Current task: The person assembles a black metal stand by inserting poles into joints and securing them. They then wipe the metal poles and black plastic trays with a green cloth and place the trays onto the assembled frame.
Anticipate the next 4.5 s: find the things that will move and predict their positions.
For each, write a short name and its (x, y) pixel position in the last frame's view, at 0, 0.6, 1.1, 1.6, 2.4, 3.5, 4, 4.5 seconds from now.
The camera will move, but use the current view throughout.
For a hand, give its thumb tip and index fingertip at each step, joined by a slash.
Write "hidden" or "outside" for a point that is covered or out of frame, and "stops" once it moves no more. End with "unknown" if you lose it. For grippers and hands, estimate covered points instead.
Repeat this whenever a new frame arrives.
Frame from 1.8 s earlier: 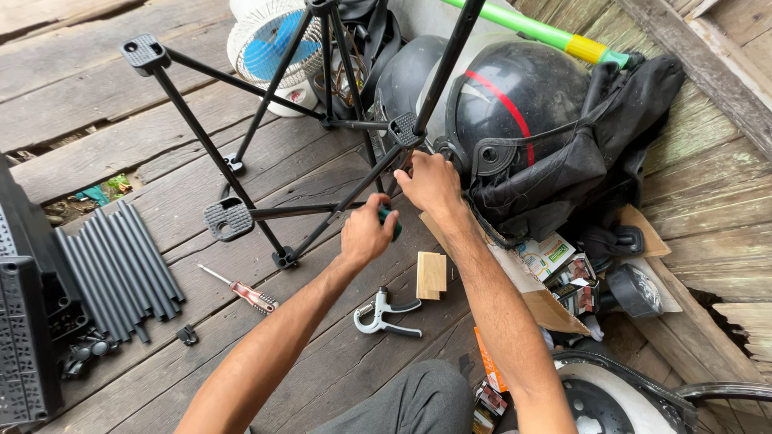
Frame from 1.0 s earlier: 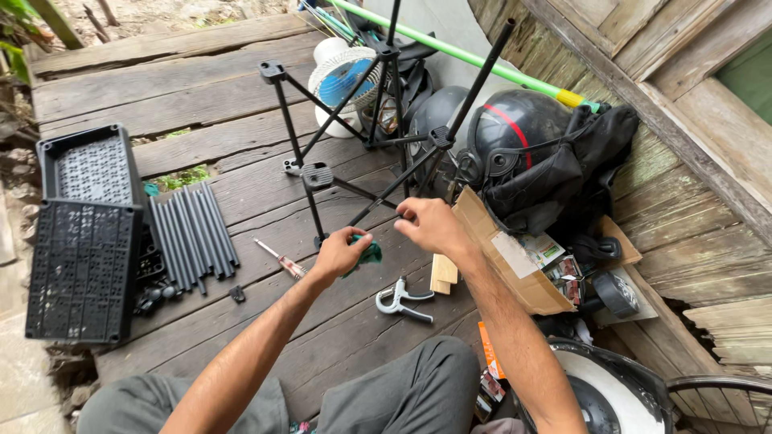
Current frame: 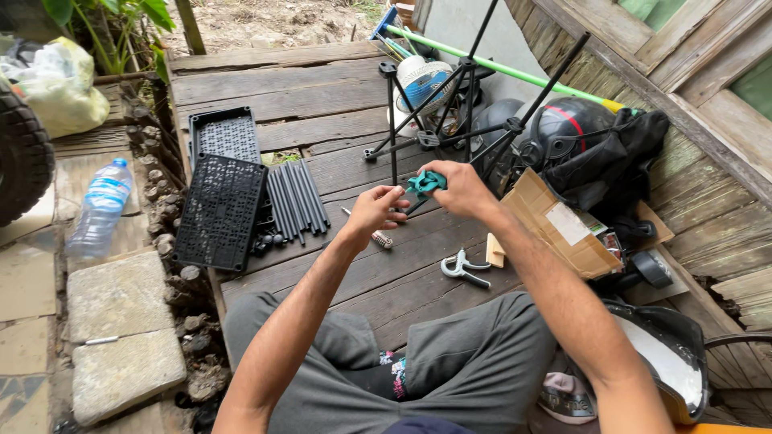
green cloth: (426, 183) (378, 188) (342, 169) (326, 159) (308, 170) (307, 116) (297, 21) (312, 68)
black perforated plastic tray: (221, 212) (221, 212) (221, 212) (221, 212) (224, 200) (225, 179) (276, 68) (241, 73)
left hand: (397, 188)/(403, 192) (359, 208)/(358, 209) (333, 186)/(327, 186) (310, 173)/(303, 171) (261, 171)/(250, 149) (263, 135)/(254, 126) outside/(272, 22) (202, 18)/(195, 47)
right hand: (432, 189)/(423, 171) (388, 192)/(376, 180) (347, 173)/(336, 162) (329, 164)/(325, 157) (309, 174)/(305, 170) (308, 118)/(303, 115) (280, 8)/(291, 1) (308, 57)/(314, 50)

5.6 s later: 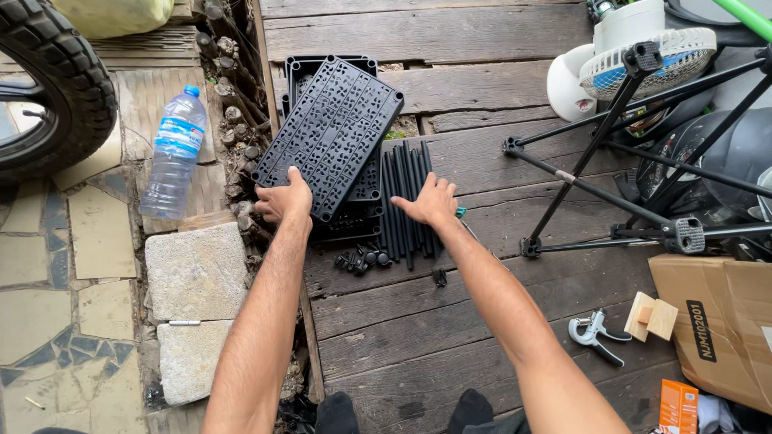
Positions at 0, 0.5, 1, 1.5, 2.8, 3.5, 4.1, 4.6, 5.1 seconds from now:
green cloth: (460, 212) (450, 218) (455, 221) (456, 218) (458, 216) hidden hidden hidden (575, 321)
bundle of black poles: (409, 203) (409, 203) (406, 200) (409, 196) (416, 199) (527, 287) (565, 320) (572, 308) (575, 299)
left hand: (295, 172)/(255, 190) (301, 174)/(244, 183) (331, 170)/(293, 146) (420, 234)/(404, 214) (420, 217)/(408, 197) (513, 305)/(512, 278) (557, 346)/(564, 316) (547, 347)/(561, 313) (558, 343)/(582, 311)
right hand: (394, 203)/(434, 176) (388, 209)/(437, 177) (400, 206)/(438, 191) (411, 198)/(428, 199) (415, 200)/(437, 190) (512, 294)/(531, 284) (556, 323)/(576, 327) (561, 308)/(585, 308) (572, 304)/(588, 303)

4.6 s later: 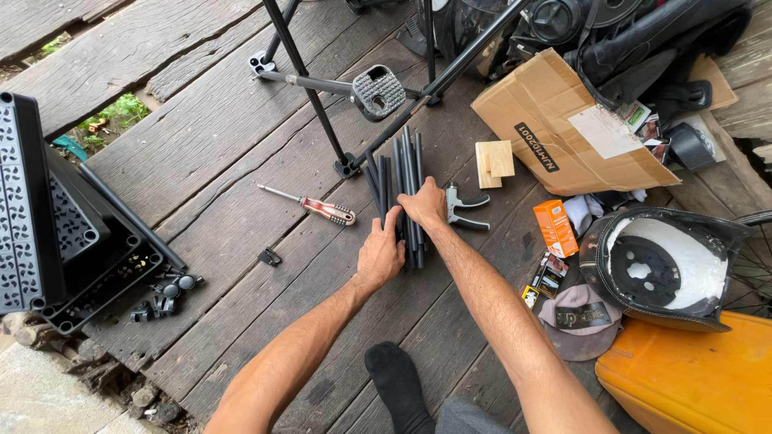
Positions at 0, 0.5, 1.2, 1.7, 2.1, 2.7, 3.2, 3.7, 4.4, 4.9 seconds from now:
green cloth: hidden (426, 200) (427, 202) (411, 200) (364, 200) (252, 201) (190, 207) (192, 199) outside outside
black perforated plastic tray: (22, 207) (22, 207) (22, 207) (22, 207) (22, 207) (22, 207) outside outside outside outside
bundle of black poles: (401, 197) (401, 186) (401, 188) (394, 195) (384, 210) stops
left hand: (400, 246)/(395, 208) (409, 236)/(411, 194) (407, 222)/(375, 175) (394, 215)/(363, 173) (359, 222)/(342, 192) (151, 186)/(128, 169) (73, 222)/(15, 170) outside unknown
right hand: (401, 199)/(427, 184) (413, 188)/(430, 176) (425, 191)/(433, 183) (398, 182)/(406, 174) (344, 179)/(349, 174) (211, 173)/(219, 174) (146, 174)/(152, 176) (146, 165)/(154, 168) outside unknown

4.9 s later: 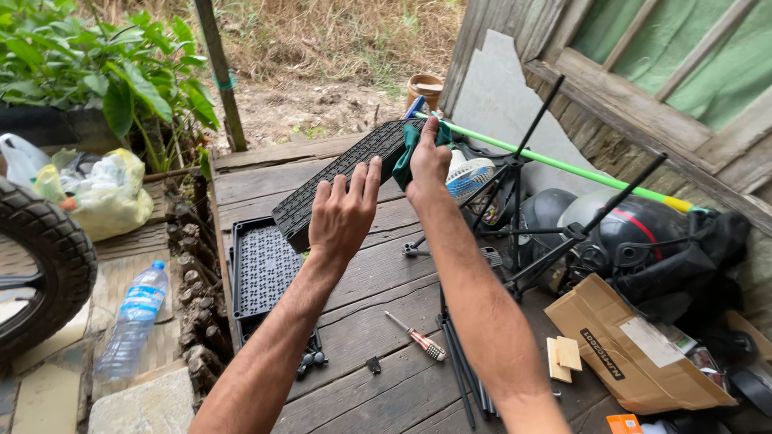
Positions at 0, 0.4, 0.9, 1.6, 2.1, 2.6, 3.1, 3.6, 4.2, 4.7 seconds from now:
green cloth: (414, 149) (428, 132) (483, 131) (453, 128) (437, 146) (402, 152) (448, 152) (474, 158) (454, 176) (402, 212)
black perforated plastic tray: (344, 183) (389, 168) (430, 173) (387, 141) (353, 134) (357, 127) (374, 133) (429, 184) (410, 233) (406, 246)
left hand: (362, 184)/(371, 155) (387, 175)/(391, 143) (409, 173)/(388, 155) (372, 148)/(359, 153) (330, 139)/(344, 142) (327, 150)/(356, 154) (363, 139)/(375, 144) (411, 175)/(415, 185) (410, 221)/(407, 222) (414, 233)/(409, 221)
right hand: (437, 116)/(410, 134) (422, 115)/(405, 146) (491, 104)/(475, 111) (439, 144)/(441, 130) (415, 164)/(423, 147) (414, 161)/(433, 124) (468, 143)/(465, 139) (497, 138)/(483, 139) (472, 130)/(464, 133) (391, 171)/(403, 187)

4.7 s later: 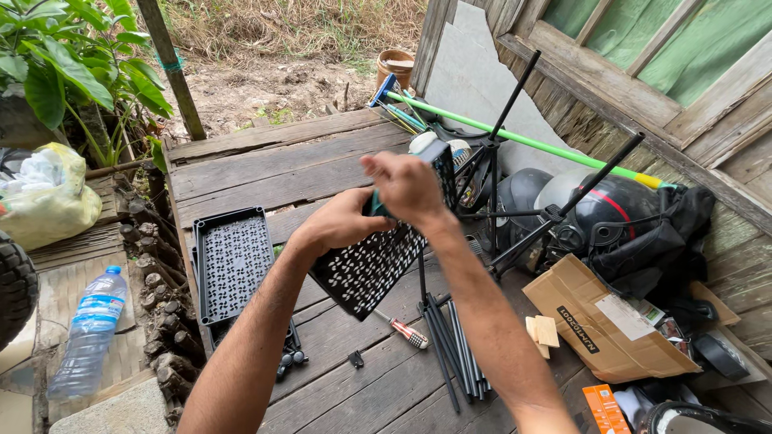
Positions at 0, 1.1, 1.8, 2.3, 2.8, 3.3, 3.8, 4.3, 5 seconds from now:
green cloth: (379, 205) (331, 165) (346, 159) (399, 142) (422, 144) (408, 150) (332, 168) (332, 196) (324, 217)
black perforated plastic tray: (384, 241) (302, 153) (302, 164) (314, 152) (330, 151) (338, 158) (297, 147) (335, 145) (347, 178)
left hand: (392, 228)/(387, 214) (319, 150)/(322, 155) (239, 145)/(265, 145) (288, 142)/(299, 140) (303, 150)/(317, 148) (311, 168)/(309, 179) (308, 143)/(333, 158) (318, 149)/(335, 162) (312, 173)/(324, 169)
right hand: (365, 162)/(379, 177) (331, 191)/(328, 176) (344, 184)/(346, 154) (406, 156)/(409, 129) (417, 144)/(417, 134) (414, 141)/(401, 143) (338, 174)/(334, 165) (326, 180)/(330, 171) (323, 199)/(319, 185)

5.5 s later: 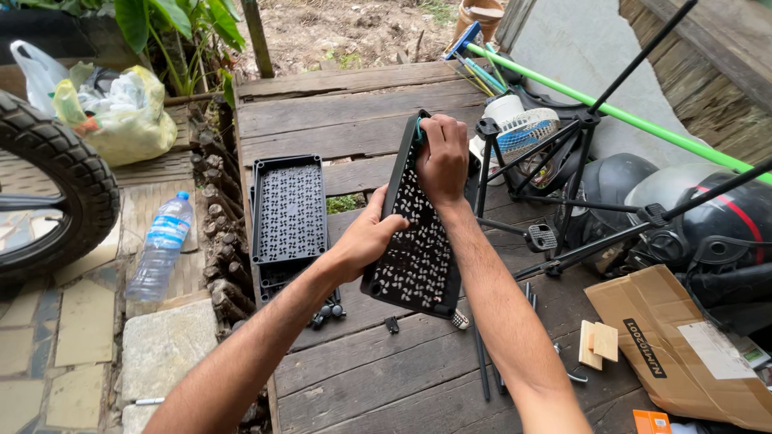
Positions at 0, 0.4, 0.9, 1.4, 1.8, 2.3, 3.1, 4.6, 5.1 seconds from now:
green cloth: (420, 129) (397, 148) (370, 170) (360, 206) (368, 221) (390, 155) (404, 162) (371, 230) (428, 252)
black perforated plastic tray: (417, 219) (379, 222) (354, 165) (349, 132) (367, 127) (412, 185) (420, 216) (318, 172) (350, 211)
left hand: (405, 223)/(399, 186) (362, 232)/(363, 190) (336, 201)/(323, 153) (330, 159)/(310, 124) (347, 151)/(330, 128) (392, 191)/(383, 170) (408, 209)/(396, 185) (304, 180)/(296, 176) (333, 210)/(326, 210)
right hand: (426, 136)/(423, 125) (414, 153)/(408, 147) (392, 170)/(383, 168) (385, 211)/(368, 203) (359, 197)/(352, 187) (408, 149)/(403, 138) (411, 147)/(411, 134) (392, 207)/(381, 210) (424, 242)/(419, 240)

